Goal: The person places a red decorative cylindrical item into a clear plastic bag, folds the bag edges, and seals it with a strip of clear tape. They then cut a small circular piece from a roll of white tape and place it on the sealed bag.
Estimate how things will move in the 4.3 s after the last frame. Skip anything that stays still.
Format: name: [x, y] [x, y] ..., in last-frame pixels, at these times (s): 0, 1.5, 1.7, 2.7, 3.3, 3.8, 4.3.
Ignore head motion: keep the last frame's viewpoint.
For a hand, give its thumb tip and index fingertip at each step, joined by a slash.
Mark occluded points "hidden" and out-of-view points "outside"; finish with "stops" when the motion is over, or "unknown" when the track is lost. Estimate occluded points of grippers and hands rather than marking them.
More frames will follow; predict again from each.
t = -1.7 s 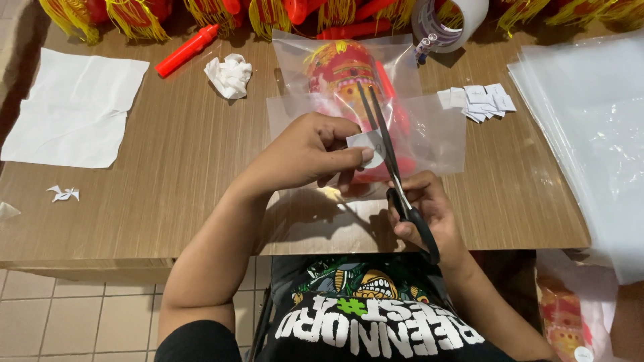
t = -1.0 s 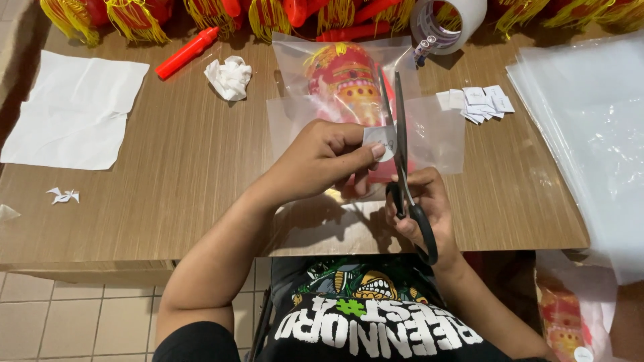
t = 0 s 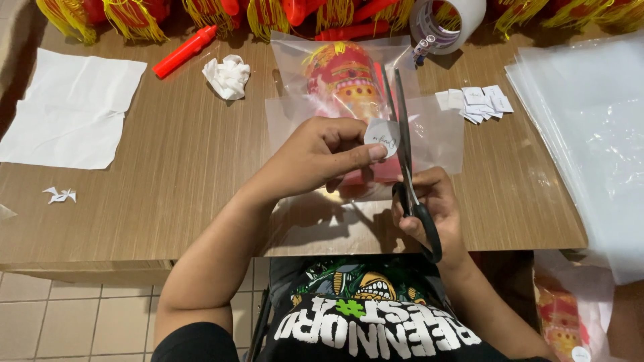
black-handled scissors: [406, 175] [397, 183] [395, 184] [398, 172] [396, 172] [398, 177] [396, 179]
small white paper label: [381, 138] [368, 151] [366, 152] [372, 132] [371, 132] [377, 145] [373, 148]
left hand: [384, 154]/[377, 168] [368, 167]/[361, 182] [364, 169]/[359, 183] [373, 144]/[369, 166] [372, 145]/[368, 167] [378, 161]/[370, 182] [368, 163]/[361, 182]
right hand: [398, 221]/[405, 178] [397, 232]/[402, 186] [395, 233]/[401, 188] [393, 219]/[399, 180] [392, 221]/[399, 182] [394, 228]/[397, 181] [391, 231]/[395, 186]

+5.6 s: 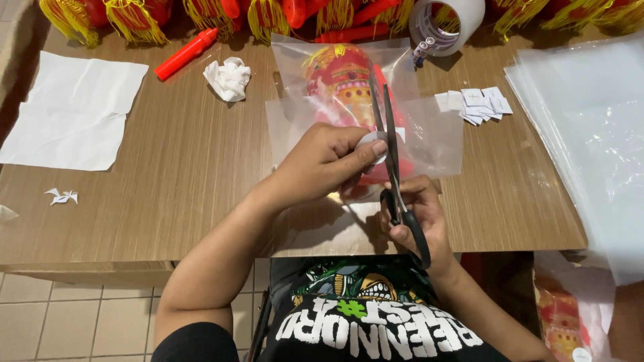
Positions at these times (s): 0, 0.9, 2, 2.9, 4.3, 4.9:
small white paper label: [372, 147] [365, 158] [372, 153] [364, 166] [370, 158] [375, 153]
left hand: [382, 146]/[370, 174] [377, 160]/[359, 185] [379, 159]/[365, 181] [370, 175]/[350, 195] [371, 170]/[358, 189] [381, 168]/[373, 182]

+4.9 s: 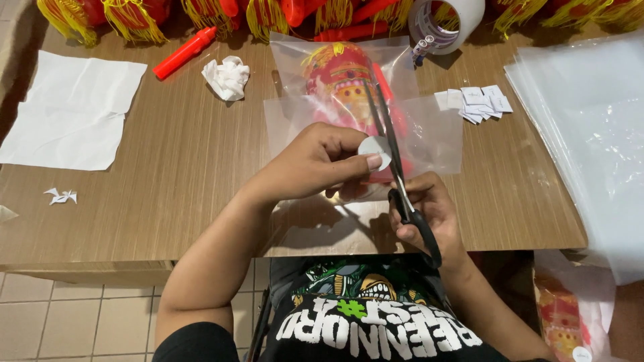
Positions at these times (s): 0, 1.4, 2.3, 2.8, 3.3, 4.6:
black-handled scissors: [399, 180] [394, 183] [398, 174] [452, 144] [499, 144] [468, 152]
small white paper label: [374, 153] [365, 148] [359, 145] [355, 117] [241, 130] [250, 156]
left hand: [380, 168]/[372, 182] [366, 157]/[358, 175] [361, 153]/[357, 170] [353, 128]/[345, 134] [243, 136]/[237, 119] [339, 214]/[342, 206]
right hand: [397, 232]/[402, 187] [391, 230]/[399, 188] [396, 221]/[404, 184] [435, 204]/[455, 159] [494, 172]/[510, 153] [472, 182]/[484, 158]

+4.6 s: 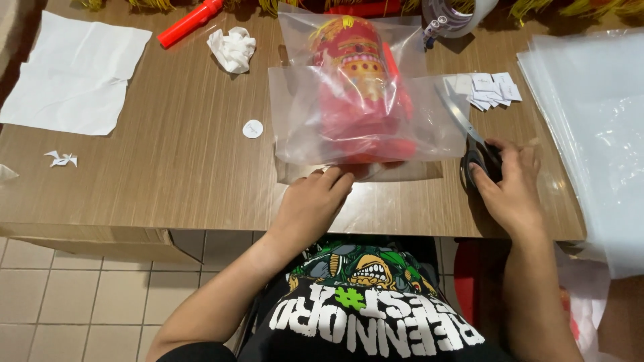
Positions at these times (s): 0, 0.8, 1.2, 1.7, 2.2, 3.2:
curled white paper trimming: hidden [329, 176] [328, 183] [232, 187] [14, 184] hidden
left hand: [339, 191]/[342, 183] [332, 193]/[326, 192] [336, 189]/[327, 174] [248, 179]/[254, 174] [26, 172]/[30, 164] [87, 166]/[94, 159]

